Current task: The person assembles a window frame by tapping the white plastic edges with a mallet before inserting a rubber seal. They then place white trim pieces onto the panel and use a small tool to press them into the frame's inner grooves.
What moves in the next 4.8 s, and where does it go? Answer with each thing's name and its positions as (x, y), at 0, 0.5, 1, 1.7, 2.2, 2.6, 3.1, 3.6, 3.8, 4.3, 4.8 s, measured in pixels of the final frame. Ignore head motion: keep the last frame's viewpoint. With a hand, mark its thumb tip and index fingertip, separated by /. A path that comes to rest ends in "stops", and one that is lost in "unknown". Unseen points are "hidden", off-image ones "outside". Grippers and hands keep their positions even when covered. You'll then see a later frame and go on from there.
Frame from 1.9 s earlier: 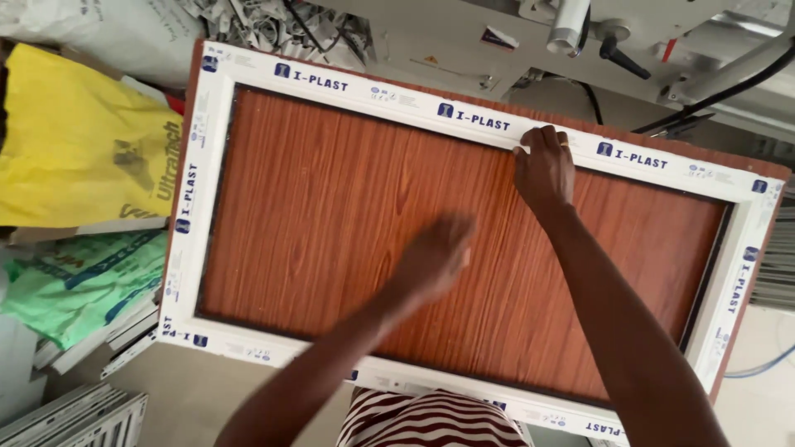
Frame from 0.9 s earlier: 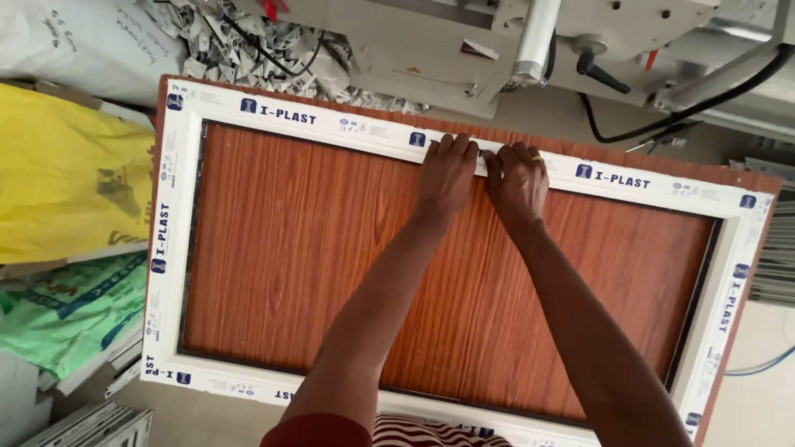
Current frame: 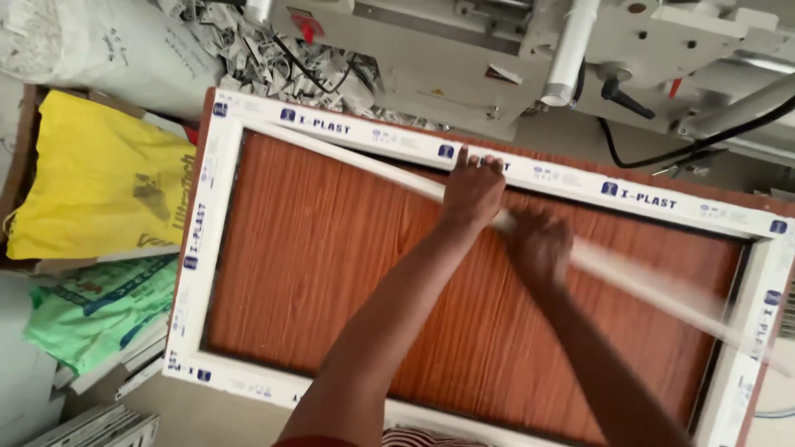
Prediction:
long white trim strip: (497, 219) (434, 282) (432, 302) stops
left hand: (486, 187)/(495, 161) (499, 188)/(497, 184) (479, 197)/(494, 159) outside outside outside outside outside outside outside outside
right hand: (497, 229)/(515, 210) (451, 304)/(462, 294) (487, 426)/(513, 395) outside outside outside outside outside outside outside outside

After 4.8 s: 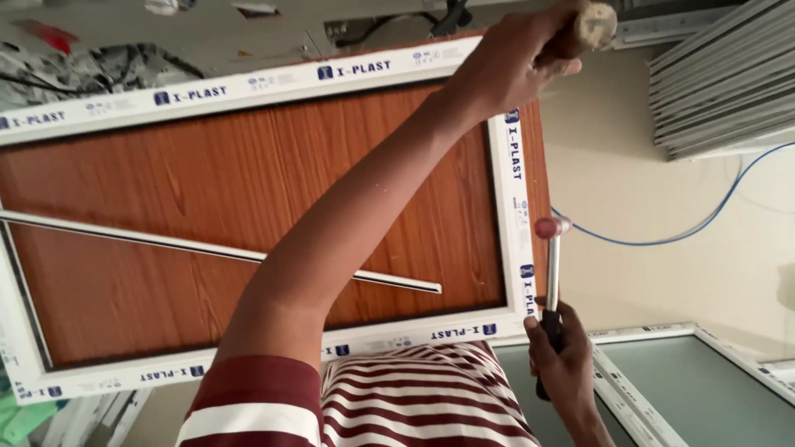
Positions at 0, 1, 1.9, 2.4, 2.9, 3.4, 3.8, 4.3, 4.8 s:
short white trim strip: (499, 199) (499, 199) (488, 201) (440, 208) (404, 234) (349, 281) stops
red-tipped mallet with black grip: (551, 292) (616, 207) (552, 148) (558, 182) (442, 231) (523, 354) outside outside outside
wooden-handled chisel: (559, 47) (557, 29) (557, 42) (444, 114) (388, 159) (395, 360) (480, 360) (481, 356) (486, 350)
left hand: (584, 65)/(589, 24) (574, 51)/(578, 8) (573, 55)/(576, 29) (469, 124)/(458, 108) (413, 169)/(395, 132) (428, 345)/(432, 300) (492, 351)/(506, 324) (494, 335)/(502, 312) (499, 332)/(515, 301)
right hand: (528, 321)/(537, 309) (601, 252)/(609, 234) (546, 177)/(554, 143) (514, 220)/(544, 210) (450, 261)/(452, 250) (491, 346)/(503, 360) (468, 439)/(461, 445) outside (466, 441)/(460, 444)

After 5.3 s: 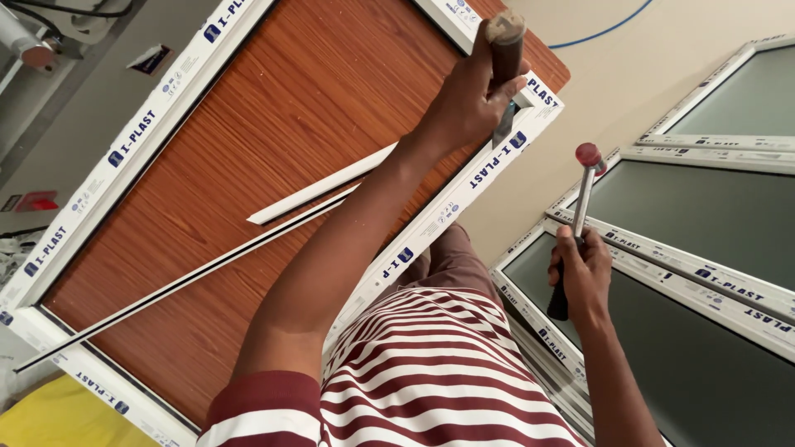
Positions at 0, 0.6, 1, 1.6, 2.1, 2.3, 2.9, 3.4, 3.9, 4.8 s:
long white trim strip: (369, 271) (369, 271) (369, 271) (369, 271) (369, 271) (370, 263) (372, 245) (290, 181) (383, 159) (316, 252)
red-tipped mallet with black grip: (578, 223) (635, 170) (691, 282) (482, 249) (565, 200) (538, 201) (514, 179) (505, 176) (525, 173) (261, 311)
wooden-handled chisel: (506, 77) (539, 115) (552, 106) (553, 172) (547, 250) (526, 200) (499, 185) (492, 182) (513, 185) (164, 397)
left hand: (523, 81)/(510, 31) (561, 128)/(555, 81) (565, 128)/(563, 68) (576, 173)/(600, 160) (572, 277)/(580, 233) (447, 218)/(434, 192) (400, 208)/(388, 201) (326, 102)/(322, 98) (426, 118)/(417, 98) (158, 387)/(162, 388)
right hand: (563, 229)/(562, 239) (634, 212)/(657, 155) (747, 254)/(736, 251) (479, 245)/(479, 240) (528, 241)/(537, 220) (489, 203)/(522, 198) (471, 187)/(501, 188) (465, 185)/(495, 183) (484, 191)/(517, 178) (283, 357)/(283, 323)

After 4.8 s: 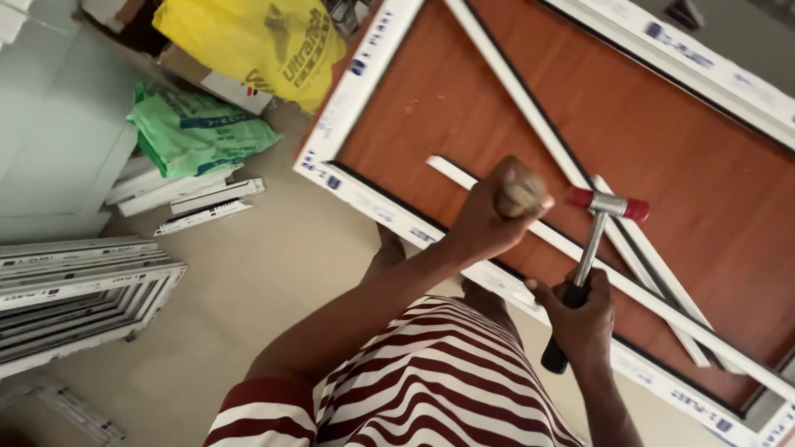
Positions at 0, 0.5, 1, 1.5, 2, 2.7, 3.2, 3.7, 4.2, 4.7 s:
short white trim strip: (383, 68) (383, 68) (383, 68) (383, 68) (383, 68) (429, 73) (425, 81) stops
red-tipped mallet with black grip: (586, 263) (455, 231) (430, 216) (424, 180) (308, 152) (416, 174) (472, 296) outside outside outside
wooden-handled chisel: (515, 199) (366, 179) (353, 172) (334, 153) (276, 121) (355, 166) (460, 253) outside outside outside
left hand: (542, 200)/(520, 193) (406, 198)/(401, 171) (388, 190)/(381, 166) (366, 158)/(350, 149) (308, 123)/(295, 112) (358, 117)/(365, 135) (489, 244)/(485, 259) (460, 344)/(487, 321) (455, 347)/(491, 310) (457, 347)/(488, 307)
right hand: (527, 286)/(570, 284) (417, 247)/(442, 252) (395, 226)/(423, 236) (388, 212)/(419, 192) (315, 171)/(311, 131) (379, 212)/(413, 196) (435, 301)/(457, 312) outside outside outside

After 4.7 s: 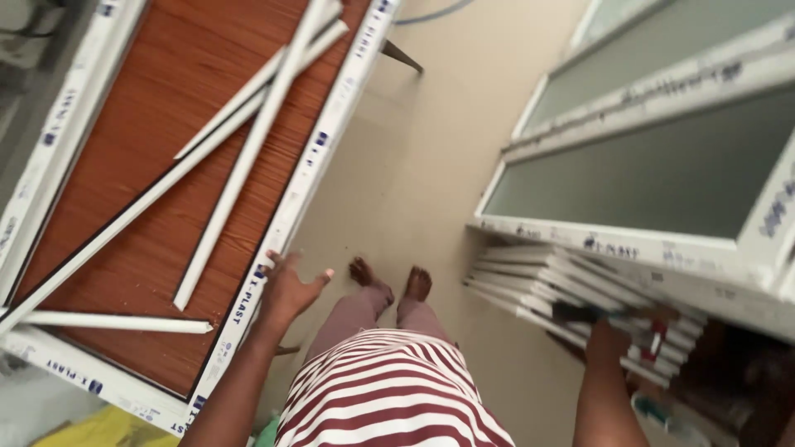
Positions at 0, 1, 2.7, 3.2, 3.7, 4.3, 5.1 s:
short white trim strip: (242, 97) (242, 97) (242, 97) (242, 97) (234, 83) (207, 66) (179, 53)
left hand: (331, 277)/(297, 249) (230, 156)/(202, 142) (260, 93)/(217, 73) (261, 92)/(213, 70) (221, 88)/(224, 95) (202, 81)/(199, 76) (176, 78)/(179, 70)
right hand: (607, 321)/(635, 336) (372, 109)/(375, 90) outside unknown

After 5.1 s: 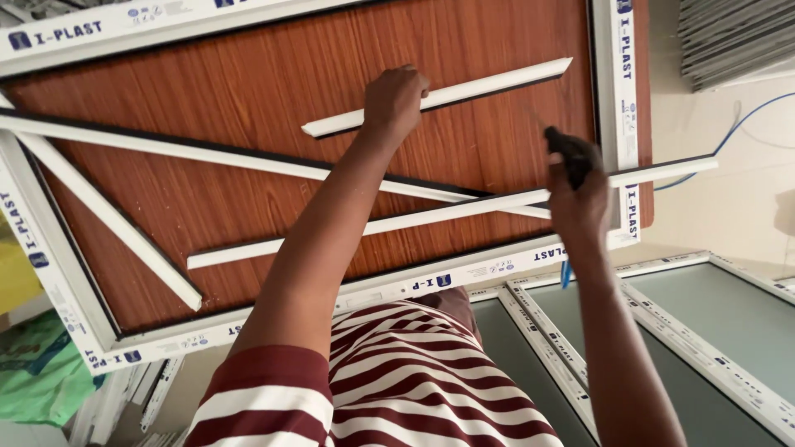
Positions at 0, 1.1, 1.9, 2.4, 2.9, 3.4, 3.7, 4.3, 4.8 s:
long white trim strip: (280, 165) (280, 165) (280, 165) (280, 165) (280, 165) (280, 165) (280, 165) (280, 165) (324, 172)
long white trim strip: (453, 212) (453, 212) (439, 218) (433, 217) (441, 215) (438, 214) (432, 212) (429, 209) (441, 211)
black air blow gun with thin nozzle: (566, 151) (464, 262) (573, 267) (682, 241) (581, 264) (420, 272) (358, 281) (267, 301) (539, 281)
left hand: (407, 99)/(418, 98) (407, 174)/(386, 165) (377, 243)/(377, 223) (379, 242)/(377, 222) (375, 241)/(376, 220) (364, 261)/(360, 242) (354, 272)/(354, 240) (368, 276)/(349, 242) (341, 211)/(333, 187)
right hand: (556, 157)/(559, 139) (453, 276)/(458, 241) (558, 271)/(571, 250) (665, 239)/(678, 226) (566, 261)/(565, 243) (411, 280)/(417, 255) (350, 291)/(354, 262) (259, 319)/(261, 282) (529, 301)/(520, 265)

